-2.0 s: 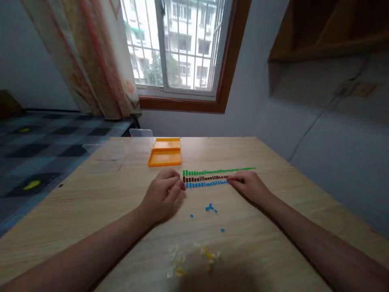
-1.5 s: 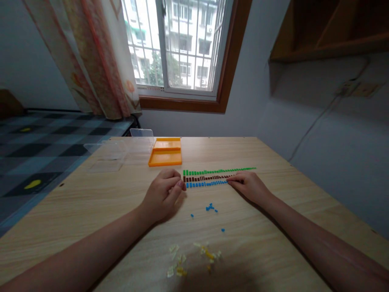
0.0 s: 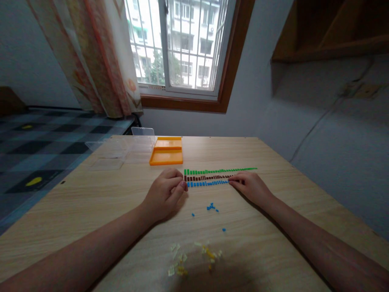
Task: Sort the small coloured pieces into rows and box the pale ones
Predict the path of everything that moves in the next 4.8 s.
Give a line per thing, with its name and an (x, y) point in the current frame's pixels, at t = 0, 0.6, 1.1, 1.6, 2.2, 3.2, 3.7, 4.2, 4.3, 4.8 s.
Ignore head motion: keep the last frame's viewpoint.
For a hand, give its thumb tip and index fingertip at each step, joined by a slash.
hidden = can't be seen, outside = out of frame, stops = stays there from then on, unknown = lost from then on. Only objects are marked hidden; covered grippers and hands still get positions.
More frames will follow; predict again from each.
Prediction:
small blue piece: (212, 204) (212, 204) (227, 198) (232, 183) (231, 182) (230, 182) (230, 182) (230, 182) (230, 182) hidden
small blue piece: (218, 211) (218, 211) (218, 211) (218, 211) (218, 211) (218, 211) (218, 211) (219, 211) (223, 209) (232, 182)
right hand: (230, 182)/(228, 182) (219, 204)/(213, 206) (230, 197)/(227, 201) (233, 182)/(232, 183) (234, 182)/(230, 183) (232, 182)/(229, 182) (228, 187)/(224, 186) (223, 212)/(219, 217) (228, 208)/(225, 214) (235, 182)/(232, 183)

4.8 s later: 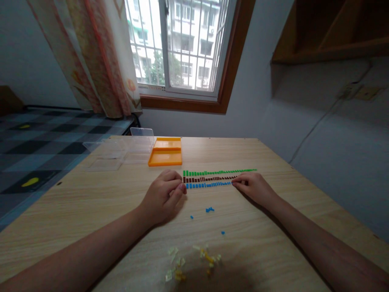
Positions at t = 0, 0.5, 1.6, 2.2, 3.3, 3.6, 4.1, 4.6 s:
small blue piece: (213, 210) (213, 210) (213, 210) (212, 210) (238, 187) stops
right hand: (234, 183)/(232, 184) (234, 183)/(232, 184) (233, 183)/(230, 184) (217, 213)/(212, 214) (244, 187)/(239, 188) (242, 190)/(241, 192) stops

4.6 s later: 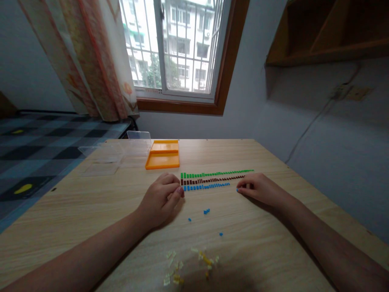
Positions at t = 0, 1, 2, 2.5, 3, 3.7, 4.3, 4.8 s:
small blue piece: (238, 191) (235, 186) (232, 184) stops
small blue piece: (205, 212) (205, 212) (205, 212) (205, 212) (205, 212) (205, 212) (206, 212) (232, 197)
right hand: (239, 189)/(238, 192) (236, 186)/(235, 188) (233, 184)/(230, 184) (233, 184)/(230, 185) (233, 184)/(230, 184) (219, 205)/(217, 207) (217, 225)/(207, 215) (238, 200)/(233, 201)

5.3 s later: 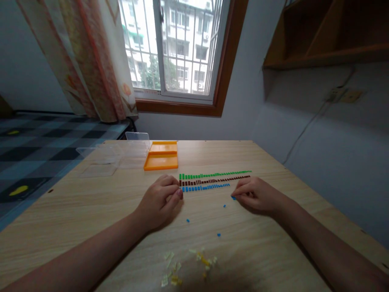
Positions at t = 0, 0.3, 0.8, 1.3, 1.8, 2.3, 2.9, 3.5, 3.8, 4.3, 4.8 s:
small blue piece: (232, 196) (234, 188) (233, 185) (230, 184) (231, 185) (231, 185) hidden hidden hidden hidden hidden
small blue piece: (235, 199) (235, 199) (235, 199) (235, 199) (235, 199) (233, 198) (233, 184) stops
small blue piece: (233, 199) (233, 199) (233, 199) (233, 199) (233, 199) (233, 199) (233, 199) (233, 199) (233, 199) (234, 196) (235, 184)
right hand: (238, 197)/(232, 199) (240, 189)/(235, 192) (234, 185)/(232, 187) (232, 184)/(229, 185) (236, 194)/(234, 195) (235, 199)/(234, 201) (234, 184)/(233, 185) (235, 184)/(232, 185) (234, 184)/(232, 185) (238, 199)/(236, 200) (238, 185)/(235, 186)

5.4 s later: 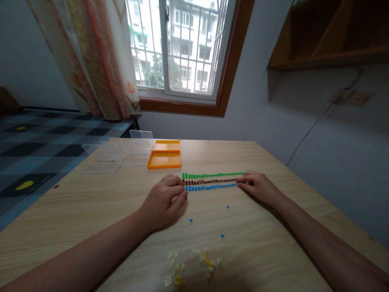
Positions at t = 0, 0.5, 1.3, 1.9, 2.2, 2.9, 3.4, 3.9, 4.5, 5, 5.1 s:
small blue piece: (228, 207) (228, 207) (228, 207) (234, 206) (239, 200) (243, 185) (239, 184) stops
small blue piece: (222, 236) (222, 236) (222, 236) (222, 236) (222, 236) (222, 236) (222, 236) (222, 236) (222, 236) (221, 230) (223, 225)
left hand: (185, 192)/(181, 204) (185, 192)/(181, 204) (186, 191)/(181, 204) (185, 192)/(181, 204) (184, 191)/(181, 203) (184, 191)/(181, 202) (185, 191)/(181, 203) (186, 193)/(181, 206) (187, 214)/(190, 219) (190, 221)/(192, 225) (191, 220)/(192, 225)
right hand: (239, 184)/(236, 184) (238, 183)/(235, 184) (233, 203)/(230, 207) (237, 206)/(235, 213) (242, 200)/(241, 206) (246, 185)/(242, 185) (243, 185)/(238, 186) (242, 184)/(238, 185) (227, 241)/(223, 241) (229, 232)/(224, 238) (232, 223)/(228, 229)

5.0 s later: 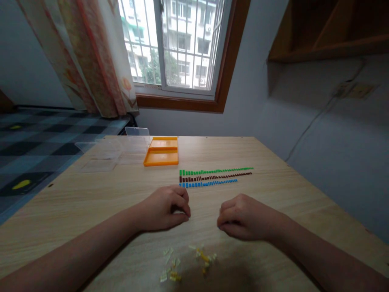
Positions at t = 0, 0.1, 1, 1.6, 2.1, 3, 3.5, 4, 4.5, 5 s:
small blue piece: (218, 226) (220, 221) (240, 179) (238, 179) (238, 179) (237, 180) (237, 180) (237, 180) hidden hidden
small blue piece: hidden hidden hidden hidden hidden (195, 215) (240, 194) (240, 179) stops
left hand: (187, 217)/(190, 222) (188, 217)/(189, 221) (185, 216)/(188, 220) (185, 216)/(188, 220) (187, 216)/(190, 217) (184, 208)/(181, 208) (188, 209)/(180, 211) (189, 209)/(181, 212) stops
right hand: (226, 228)/(221, 234) (229, 219)/(225, 225) (243, 179)/(240, 179) (240, 180)/(237, 180) (239, 178)/(236, 178) (205, 222)/(197, 219) (244, 193)/(240, 197) (242, 179)/(239, 179) stops

